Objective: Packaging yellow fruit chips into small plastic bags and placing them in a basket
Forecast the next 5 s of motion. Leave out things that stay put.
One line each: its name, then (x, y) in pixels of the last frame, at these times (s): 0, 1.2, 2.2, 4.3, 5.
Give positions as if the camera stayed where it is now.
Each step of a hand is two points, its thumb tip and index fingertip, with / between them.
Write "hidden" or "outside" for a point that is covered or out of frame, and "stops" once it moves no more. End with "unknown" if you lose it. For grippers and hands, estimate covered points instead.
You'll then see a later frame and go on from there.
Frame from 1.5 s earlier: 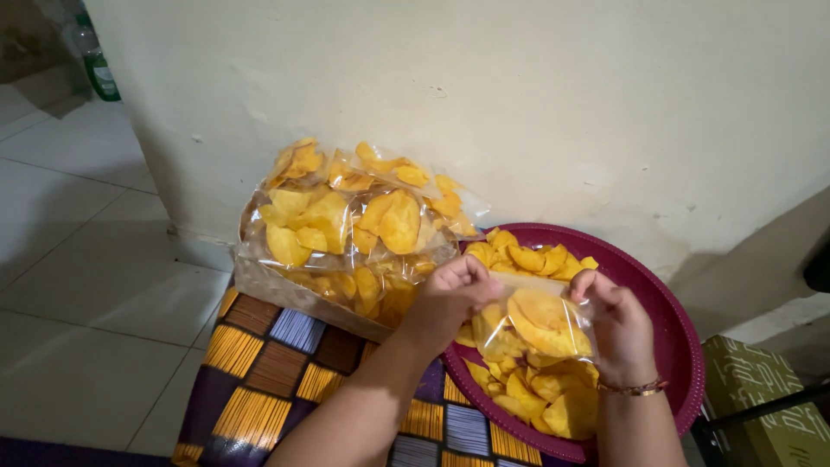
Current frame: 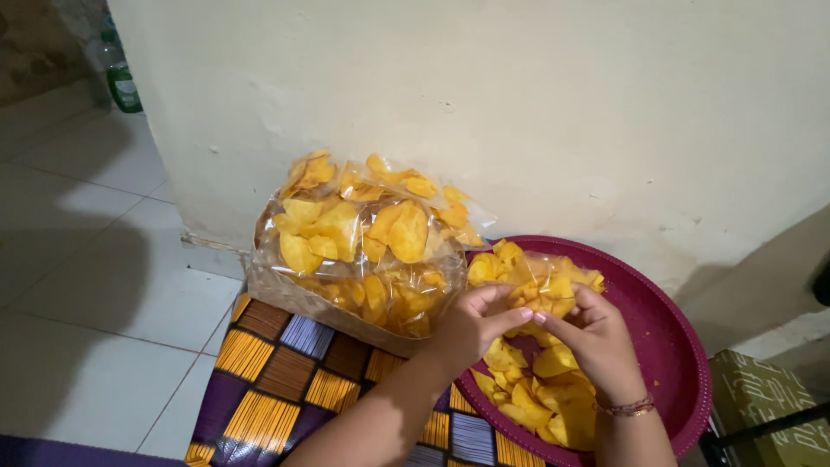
clear bag filled with yellow chips: (539, 288) (347, 186) stops
left hand: (530, 314)/(525, 291) (382, 145)/(344, 105) (522, 286)/(524, 271) (473, 398)/(529, 402) (514, 400)/(547, 371)
right hand: (535, 317)/(537, 296) (548, 308)/(550, 284) (567, 309)/(555, 309) unknown

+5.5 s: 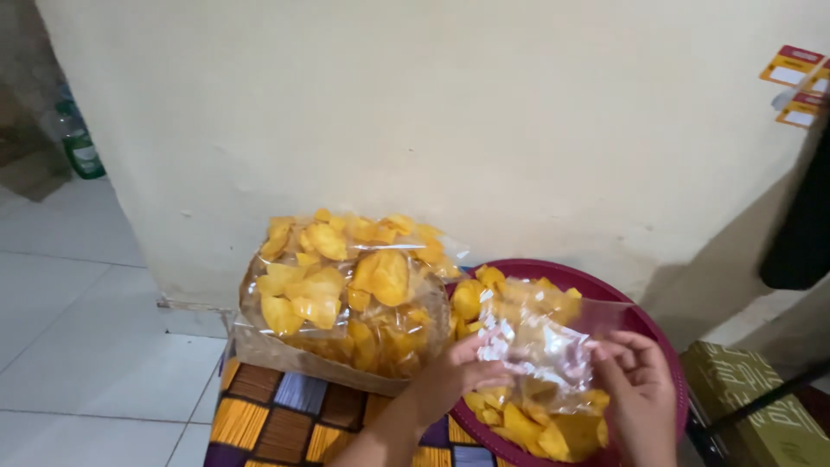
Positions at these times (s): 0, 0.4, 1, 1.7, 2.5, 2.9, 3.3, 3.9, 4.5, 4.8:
small clear plastic bag: (545, 340) (513, 381) (544, 358) (592, 350) (505, 365) (507, 383) (510, 397) (518, 402) (517, 417) (506, 409)
left hand: (507, 362)/(513, 332) (483, 341)/(482, 326) (490, 348)/(504, 326) (456, 423)/(454, 423) (491, 343)/(478, 330) (491, 352)/(471, 343) (500, 366)/(484, 357) (510, 365)/(509, 369) (514, 376)/(518, 370) (516, 375)/(506, 383)
right hand: (599, 354)/(610, 339) (558, 368)/(560, 363) (604, 348)/(594, 325) (633, 363)/(643, 330) (540, 382)/(532, 346) (540, 388)/(535, 351) (538, 384)/(527, 363) (539, 380)/(527, 352) (542, 387)/(537, 366) (538, 393)/(531, 372)

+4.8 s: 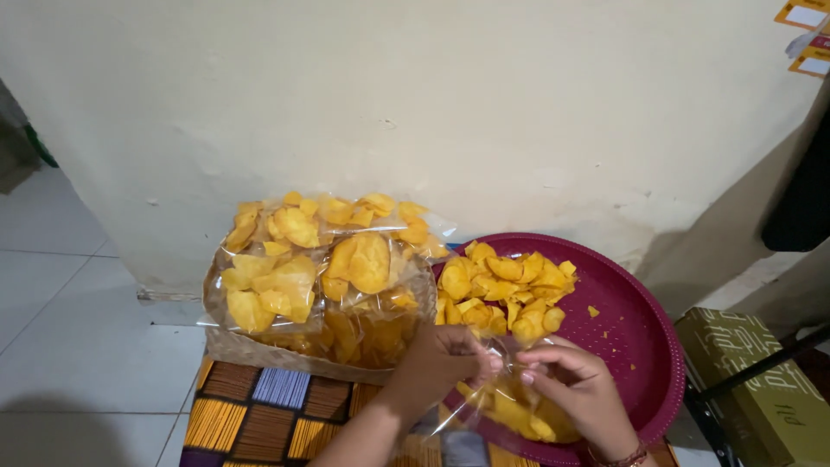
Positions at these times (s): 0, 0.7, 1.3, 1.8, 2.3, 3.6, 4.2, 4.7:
small clear plastic bag: (490, 396) (509, 334) (486, 335) (484, 325) (489, 346) (503, 287) (474, 270) (476, 271)
small round dark yellow chip: hidden hidden hidden (512, 285) (509, 319) (525, 275) (456, 285) (463, 290)
left hand: (499, 361)/(488, 371) (479, 335)/(486, 341) (470, 334)/(469, 318) (470, 340)/(472, 321) (486, 354)/(485, 328) (483, 337)/(491, 318) (449, 307)/(445, 274) (459, 321)/(450, 275)
right hand: (525, 376)/(517, 355) (550, 331)/(549, 311) (535, 354)/(540, 357) (545, 283)/(535, 274) (537, 300)/(523, 306) (534, 301)/(535, 286) (511, 331)/(501, 324) (480, 385)/(468, 364)

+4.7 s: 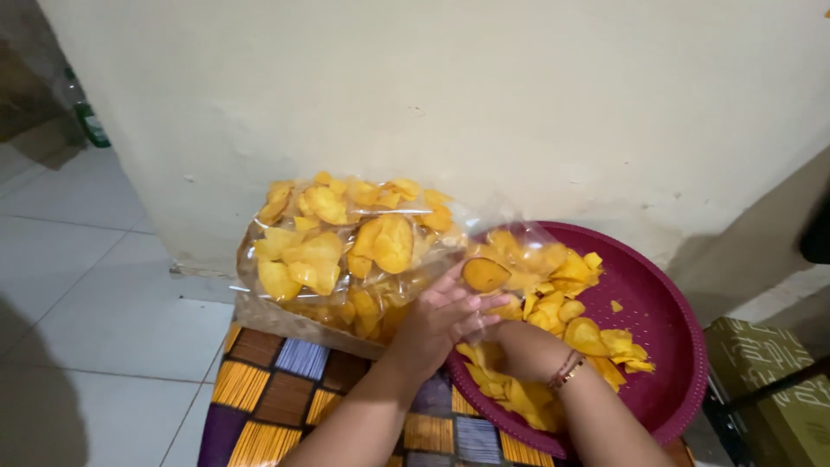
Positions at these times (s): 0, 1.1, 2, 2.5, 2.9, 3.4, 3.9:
small clear plastic bag: (499, 256) (500, 263) (515, 300) (512, 309) (495, 281) (486, 275) (488, 274)
small round dark yellow chip: (485, 274) (485, 282) (484, 317) (483, 338) (470, 318) stops
long yellow chip: hidden (598, 252) (516, 297) (498, 303) (473, 276) (468, 273) (468, 270)
left hand: (480, 302)/(473, 260) (469, 292)/(473, 267) (496, 316)/(507, 286) (505, 316)/(507, 285) (475, 291)/(470, 267) (470, 284)/(469, 273) (463, 285)/(464, 276)
right hand: (495, 373)/(484, 353) (636, 257)/(659, 250) (543, 290)/(559, 287) (541, 291)/(548, 284) (508, 352)/(497, 334) (504, 371)/(495, 359) (502, 359)/(496, 328)

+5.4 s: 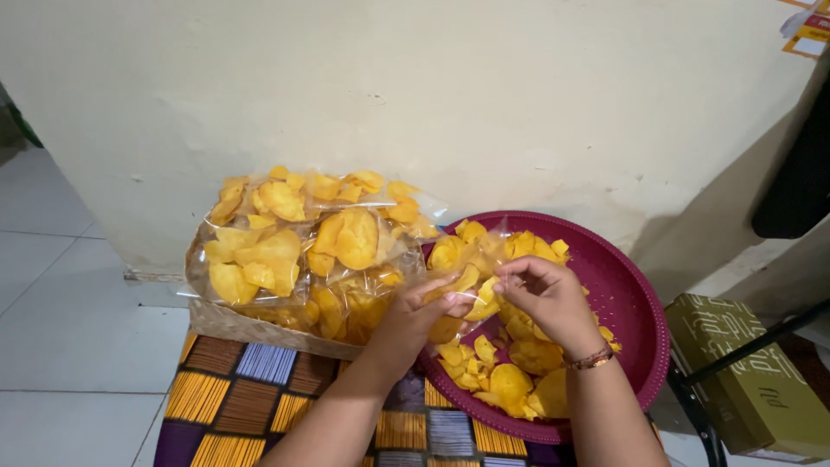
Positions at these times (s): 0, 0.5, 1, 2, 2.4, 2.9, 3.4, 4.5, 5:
small clear plastic bag: (467, 285) (466, 288) (453, 272) (456, 275) (456, 275) (455, 275) (455, 274) (469, 284) (477, 299)
long yellow chip: (455, 282) (453, 285) (433, 265) (439, 268) (440, 266) (440, 267) (440, 266) (451, 280) (458, 293)
small yellow chip: (485, 301) (468, 300) (452, 284) (455, 287) (455, 285) (455, 287) (455, 286) (465, 303) (475, 317)
oval yellow chip: hidden hidden hidden hidden hidden hidden hidden (509, 256) (488, 270)
left hand: (458, 294)/(459, 272) (456, 298)/(460, 270) (424, 284)/(422, 263) (437, 283)/(436, 262) (440, 282)/(440, 258) (441, 280)/(440, 257) (442, 281)/(441, 257) (455, 293)/(451, 268) (464, 309)/(465, 280)
right hand: (496, 287)/(497, 269) (492, 291)/(491, 275) (469, 371)/(446, 353) (463, 397)/(456, 381) (509, 337)/(495, 323) (477, 385)/(465, 367) (469, 344)/(470, 345) (538, 262)/(536, 247) (517, 275)/(520, 263)

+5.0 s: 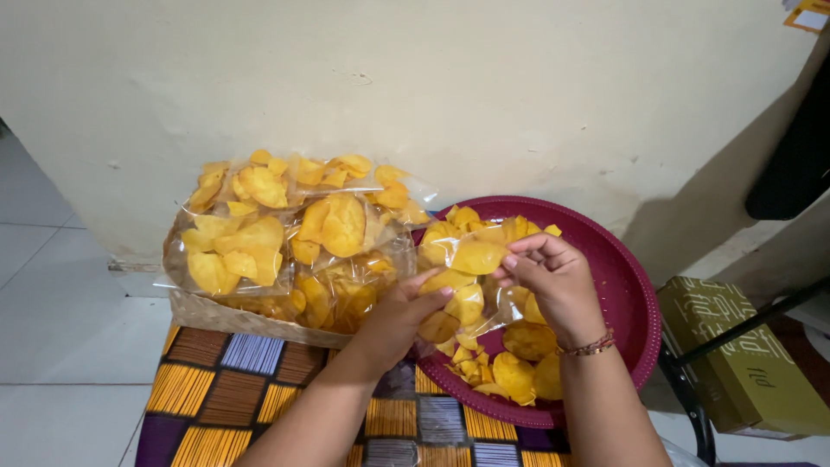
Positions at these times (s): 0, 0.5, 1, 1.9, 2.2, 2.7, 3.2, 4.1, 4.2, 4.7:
small clear plastic bag: (467, 285) (468, 290) (467, 300) (438, 266) stops
small round dark yellow chip: (438, 327) (441, 334) (441, 337) (429, 305) stops
small yellow chip: (466, 304) (466, 309) (468, 313) (441, 273) stops
oval yellow chip: (479, 256) (464, 258) (449, 272) (396, 254) stops
left hand: (453, 296)/(455, 266) (449, 297)/(447, 274) (466, 298)/(465, 294) (421, 261)/(414, 273) (417, 262)/(427, 266) (420, 258)/(434, 262) (420, 262)/(435, 266) (417, 270)/(427, 271) (420, 266)/(431, 267) (425, 264)/(439, 263)
right hand: (509, 261)/(511, 248) (493, 270)/(498, 257) (483, 280)/(485, 266) (465, 339)/(447, 325) (459, 384)/(444, 367) (480, 377)/(479, 362) (468, 376)/(451, 352) (468, 381)/(457, 351) (467, 378)/(457, 349) (462, 334)/(461, 325)

